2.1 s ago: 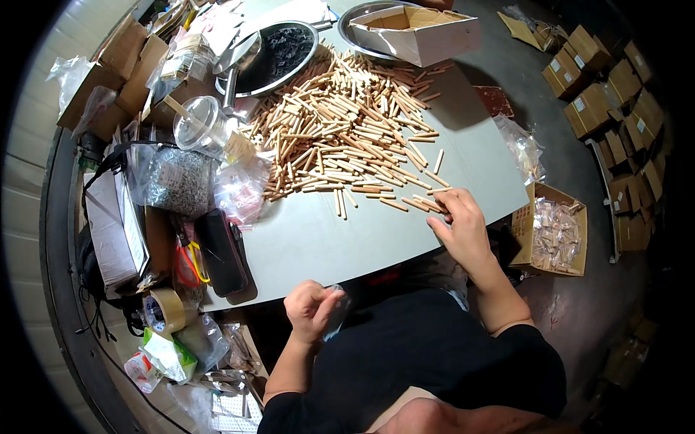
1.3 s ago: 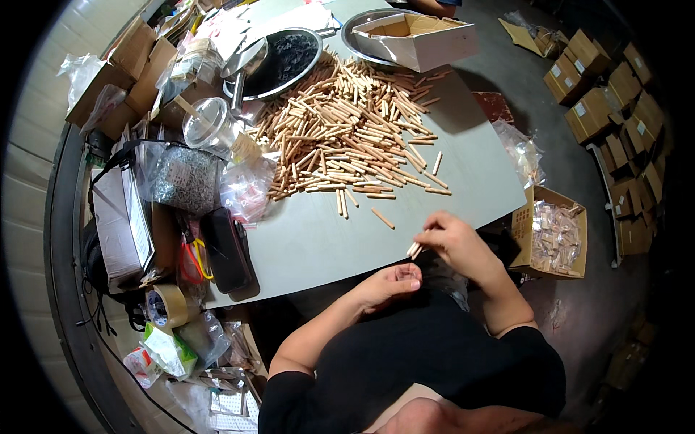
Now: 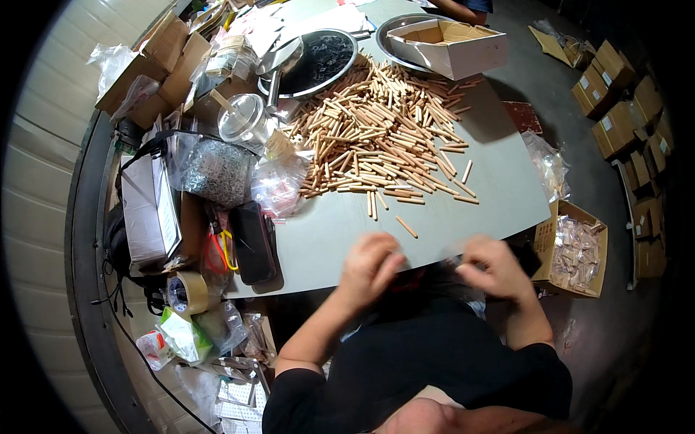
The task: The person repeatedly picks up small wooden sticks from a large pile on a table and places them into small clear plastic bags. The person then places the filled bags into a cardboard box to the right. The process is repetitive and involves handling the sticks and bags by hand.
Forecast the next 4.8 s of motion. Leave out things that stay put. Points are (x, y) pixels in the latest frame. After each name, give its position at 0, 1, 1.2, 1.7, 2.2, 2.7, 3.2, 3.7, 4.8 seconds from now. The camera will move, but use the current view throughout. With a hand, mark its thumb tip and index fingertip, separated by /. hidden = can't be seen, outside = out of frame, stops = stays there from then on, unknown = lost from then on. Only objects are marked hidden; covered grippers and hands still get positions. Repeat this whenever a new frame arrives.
small clear plastic bag: hidden (346, 265) (355, 279) (377, 302) (405, 285) (400, 290) (404, 281) (414, 266) hidden
bunch of wooden sticks: (375, 204) (382, 207) (381, 208) (398, 242) (399, 259) (400, 277) hidden hidden hidden
left hand: (399, 259)/(395, 248) (357, 282)/(360, 273) (357, 285)/(359, 278) (377, 308)/(381, 304) (416, 283)/(412, 288) (413, 298)/(422, 285) (400, 284)/(396, 276) (400, 265)/(396, 248) (359, 287)/(365, 280)
right hand: (461, 272)/(470, 269) (403, 216)/(396, 203) (395, 216)/(383, 202) (411, 254)/(392, 238) (410, 262)/(393, 252) (414, 292)/(399, 290) (409, 285)/(410, 277) (433, 276)/(441, 268) (475, 176)/(472, 168)

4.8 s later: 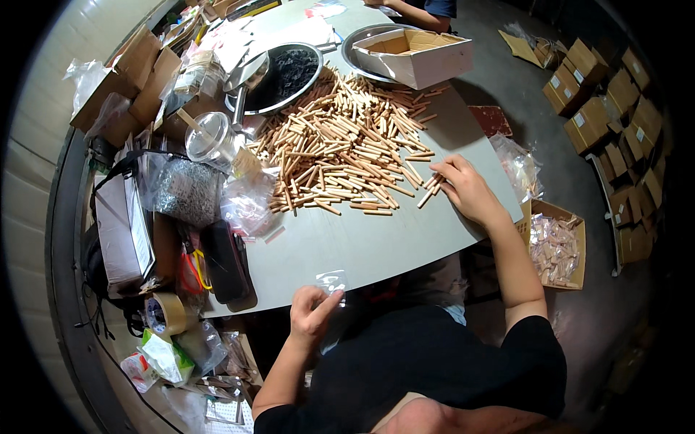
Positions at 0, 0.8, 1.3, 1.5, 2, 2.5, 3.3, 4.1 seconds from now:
small clear plastic bag: (331, 285) (397, 301) (392, 293) (390, 297) (392, 278) (389, 283) hidden hidden
bunch of wooden sticks: (431, 189) (403, 252) (390, 288) hidden hidden hidden hidden hidden
small clear plastic bag: hidden hidden hidden hidden hidden hidden (298, 239) (335, 305)
bunch of wooden sticks: hidden hidden hidden hidden hidden hidden (407, 187) (419, 198)
left hand: (332, 300)/(337, 293) (409, 302)/(400, 301) (410, 297)/(419, 285) (408, 309)/(415, 289) (382, 280)/(382, 276) (385, 280)/(383, 278) (337, 279)/(308, 247) (346, 306)/(336, 307)
right hand: (441, 183)/(437, 175) (413, 245)/(401, 238) (410, 296)/(388, 289) (405, 303)/(399, 296) (396, 283)/(395, 273) (395, 280)/(399, 274) (473, 220)/(473, 211) (424, 212)/(421, 199)

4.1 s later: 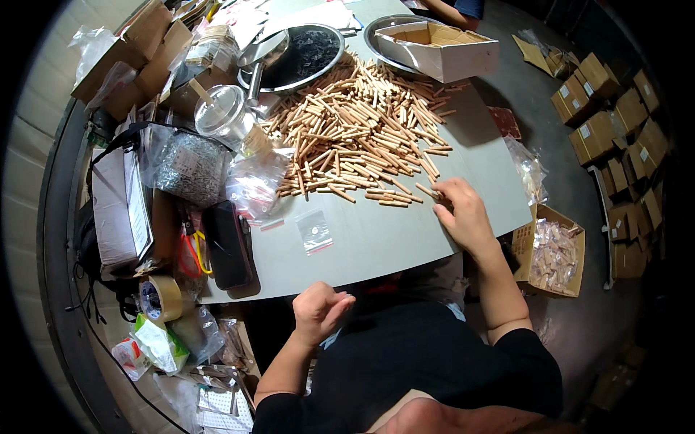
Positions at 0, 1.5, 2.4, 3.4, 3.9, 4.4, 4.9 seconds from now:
small clear plastic bag: (342, 296) (407, 283) (402, 279) hidden hidden hidden hidden
bunch of wooden sticks: (432, 192) (417, 249) hidden hidden hidden hidden hidden
small clear plastic bag: (314, 232) (314, 232) (314, 232) (343, 278) (366, 302) (374, 293) hidden
bunch of wooden sticks: (389, 197) (389, 197) (389, 197) (389, 197) (373, 205) (382, 228) hidden
left hand: (353, 298)/(343, 298) (419, 288)/(418, 285) (399, 285)/(398, 281) (343, 293)/(351, 287) (366, 308)/(369, 301) (388, 301)/(384, 299) (393, 289)/(394, 290)
right hand: (437, 207)/(435, 193) (425, 254)/(411, 246) (409, 286)/(412, 279) (427, 222)/(426, 206) (384, 211)/(382, 198) (398, 233)/(389, 214) (389, 286)/(373, 282)

